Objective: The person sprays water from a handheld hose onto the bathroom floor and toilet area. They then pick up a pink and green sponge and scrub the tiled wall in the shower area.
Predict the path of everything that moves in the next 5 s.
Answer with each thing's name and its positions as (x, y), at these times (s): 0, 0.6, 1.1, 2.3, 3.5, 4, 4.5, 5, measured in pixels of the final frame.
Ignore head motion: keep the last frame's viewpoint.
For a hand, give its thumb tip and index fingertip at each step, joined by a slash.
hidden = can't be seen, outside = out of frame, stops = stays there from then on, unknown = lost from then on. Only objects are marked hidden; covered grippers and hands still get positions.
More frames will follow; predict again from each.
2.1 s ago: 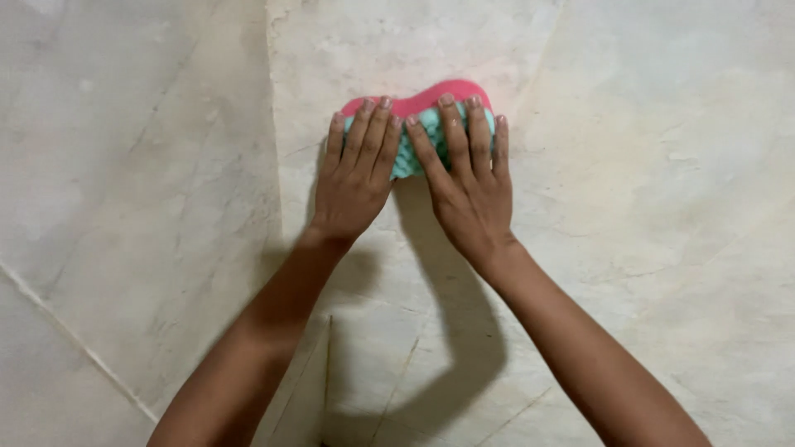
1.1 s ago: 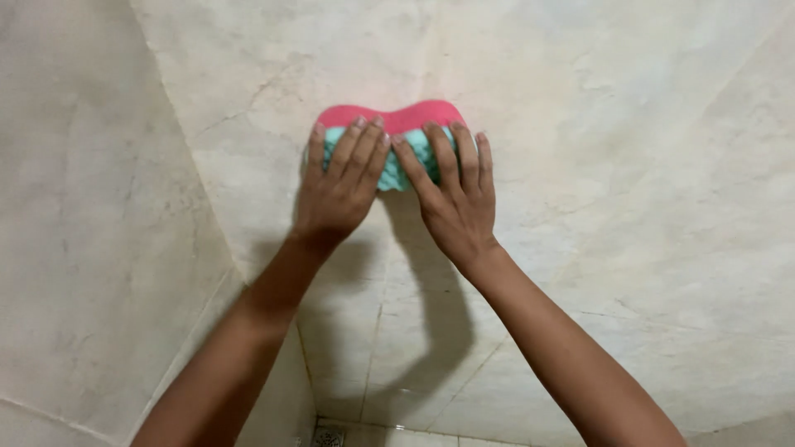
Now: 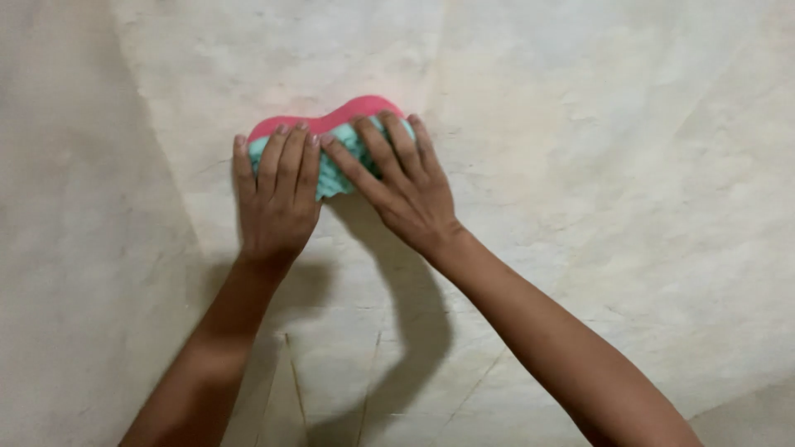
pink and green sponge: (330, 147) (413, 203) (463, 192) (519, 152) (611, 146) (570, 209) (594, 161) (626, 210)
left hand: (305, 171)/(310, 138) (394, 221)/(407, 194) (442, 222)/(455, 177) (486, 175)/(510, 138) (582, 174)/(623, 136) (542, 230)/(579, 204) (561, 177)/(593, 140) (602, 228)/(645, 200)
right hand: (366, 169)/(330, 140) (434, 225)/(424, 200) (491, 218)/(473, 183) (544, 180)/(536, 146) (642, 177)/(642, 145) (586, 241)/(604, 213) (604, 185)/(615, 149) (640, 241)/(661, 211)

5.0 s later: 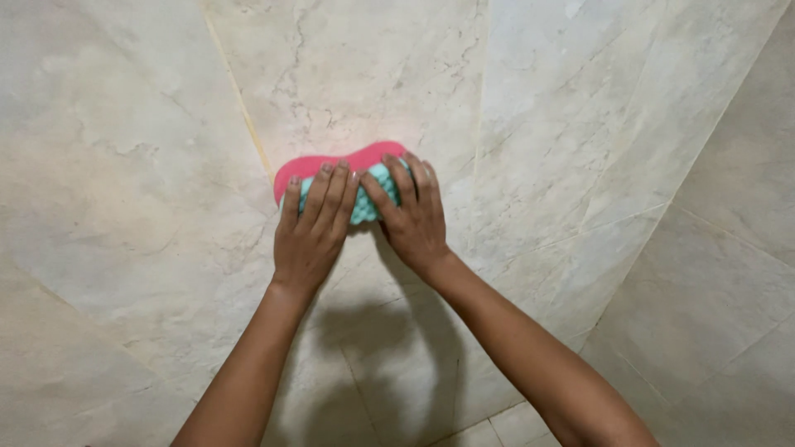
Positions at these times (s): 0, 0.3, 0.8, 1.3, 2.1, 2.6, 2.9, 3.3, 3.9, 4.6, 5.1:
pink and green sponge: (344, 184) (294, 212) (272, 201) (302, 222) (269, 207) (364, 195) (332, 215) (385, 192) (391, 239) (390, 289) (316, 336)
left hand: (339, 207)/(348, 170) (284, 237)/(288, 202) (269, 222)/(266, 187) (292, 240)/(301, 209) (268, 226)/(266, 195) (358, 220)/(367, 183) (327, 243)/(333, 206) (376, 219)/(380, 182) (384, 258)/(394, 229) (383, 312)/(394, 287) (308, 358)/(314, 333)
right hand: (378, 200)/(362, 172) (330, 223)/(305, 201) (316, 208)/(283, 187) (338, 232)/(322, 212) (319, 202)/(278, 190) (402, 206)/(384, 181) (366, 232)/(351, 204) (414, 206)/(396, 180) (409, 251)/(406, 228) (420, 295)/(406, 286) (343, 339)/(324, 330)

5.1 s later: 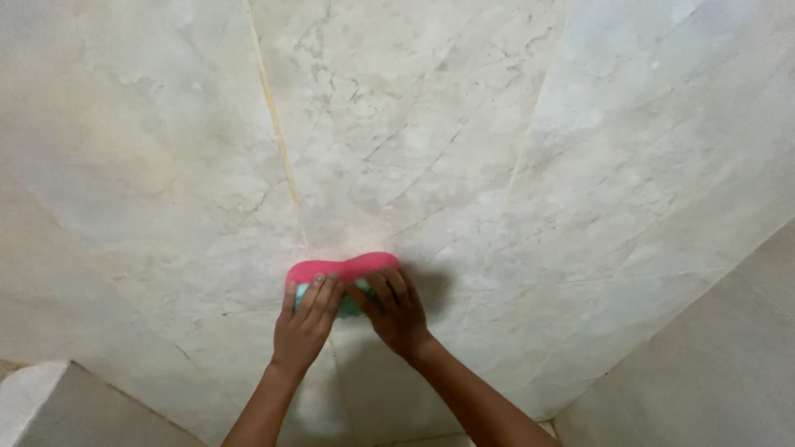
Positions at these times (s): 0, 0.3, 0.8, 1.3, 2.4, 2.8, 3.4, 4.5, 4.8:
pink and green sponge: (344, 284) (359, 284) (472, 246) (412, 270) (374, 241) (466, 251) (434, 299) (494, 271) (493, 269)
left hand: (332, 303)/(342, 281) (347, 306)/(356, 284) (467, 264)/(483, 242) (396, 294)/(422, 272) (363, 265)/(366, 246) (456, 278)/(477, 249) (419, 326)/(455, 303) (474, 301)/(506, 279) (489, 288)/(523, 262)
right hand: (369, 293)/(353, 281) (386, 294)/(369, 283) (498, 261)/(492, 247) (441, 292)/(434, 270) (403, 261)/(378, 255) (503, 270)/(489, 255) (454, 319)/(469, 306) (525, 294)/(516, 286) (515, 281)/(521, 262)

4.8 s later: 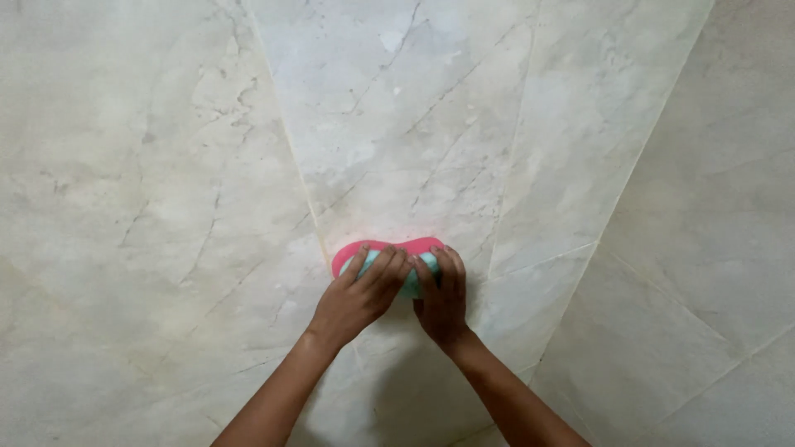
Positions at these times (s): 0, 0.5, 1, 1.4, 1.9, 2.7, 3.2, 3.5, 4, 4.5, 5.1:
pink and green sponge: (389, 268) (361, 241) (384, 242) (332, 261) (350, 267) (411, 259) (370, 265) (317, 282) (318, 298) (272, 290) (313, 277)
left hand: (386, 284)/(404, 256) (355, 265)/(374, 238) (380, 257)/(393, 232) (325, 289)/(339, 260) (342, 296)/(352, 270) (410, 282)/(426, 254) (360, 297)/(384, 264) (310, 314)/(326, 284) (304, 322)/(324, 294) (264, 316)/(277, 290) (308, 300)/(321, 274)
right hand: (419, 278)/(414, 258) (399, 254)/(386, 235) (409, 253)/(405, 233) (369, 268)/(354, 255) (380, 269)/(361, 263) (446, 270)/(438, 257) (406, 279)/(397, 262) (354, 289)/(340, 280) (355, 304)/(340, 294) (313, 299)/(295, 286) (355, 289)/(337, 271)

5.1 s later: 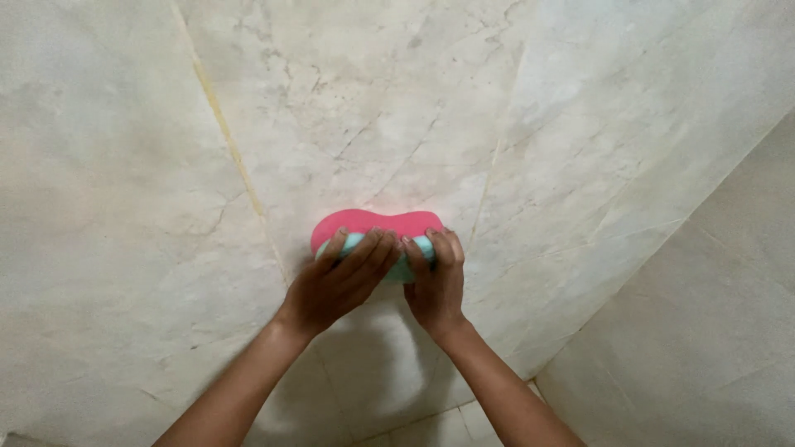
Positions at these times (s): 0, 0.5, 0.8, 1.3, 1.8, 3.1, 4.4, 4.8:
pink and green sponge: (376, 245) (325, 288) (352, 301) (464, 287) (432, 285) (441, 300) (480, 251) (426, 222)
left hand: (371, 268)/(390, 241) (316, 319)/(337, 291) (346, 332)/(362, 303) (462, 310)/(483, 288) (424, 318)/(448, 293) (425, 331)/(445, 303) (484, 276)/(512, 244) (423, 259)/(440, 221)
right hand: (414, 259)/(404, 239) (367, 299)/(354, 288) (391, 310)/(372, 300) (488, 308)/(486, 282) (465, 291)/(457, 282) (473, 306)/(463, 301) (499, 268)/(519, 241) (471, 227)/(453, 212)

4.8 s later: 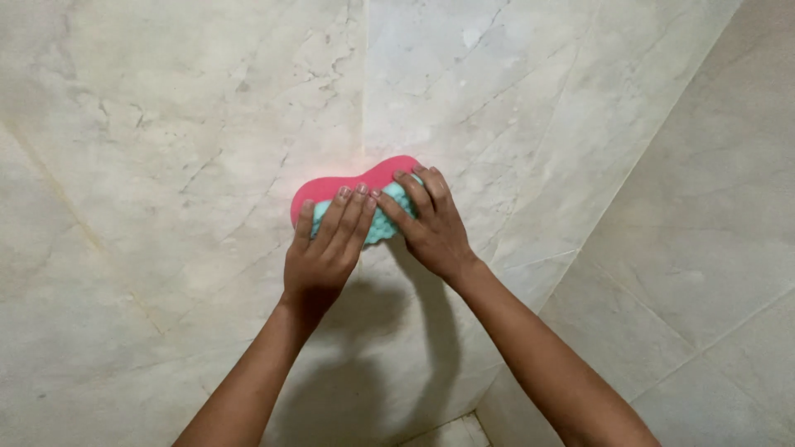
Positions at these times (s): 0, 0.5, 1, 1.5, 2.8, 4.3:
pink and green sponge: (360, 201) (357, 212) (356, 239) (317, 240) (175, 382) (330, 376)
left hand: (357, 233)/(369, 198) (355, 243)/(365, 209) (356, 264)/(371, 229) (312, 272)/(324, 232) (182, 418)/(186, 374) (319, 406)/(338, 373)
right hand: (405, 213)/(382, 192) (403, 221)/(376, 205) (386, 257)/(383, 231) (351, 253)/(338, 224) (225, 363)/(199, 362) (361, 379)/(348, 370)

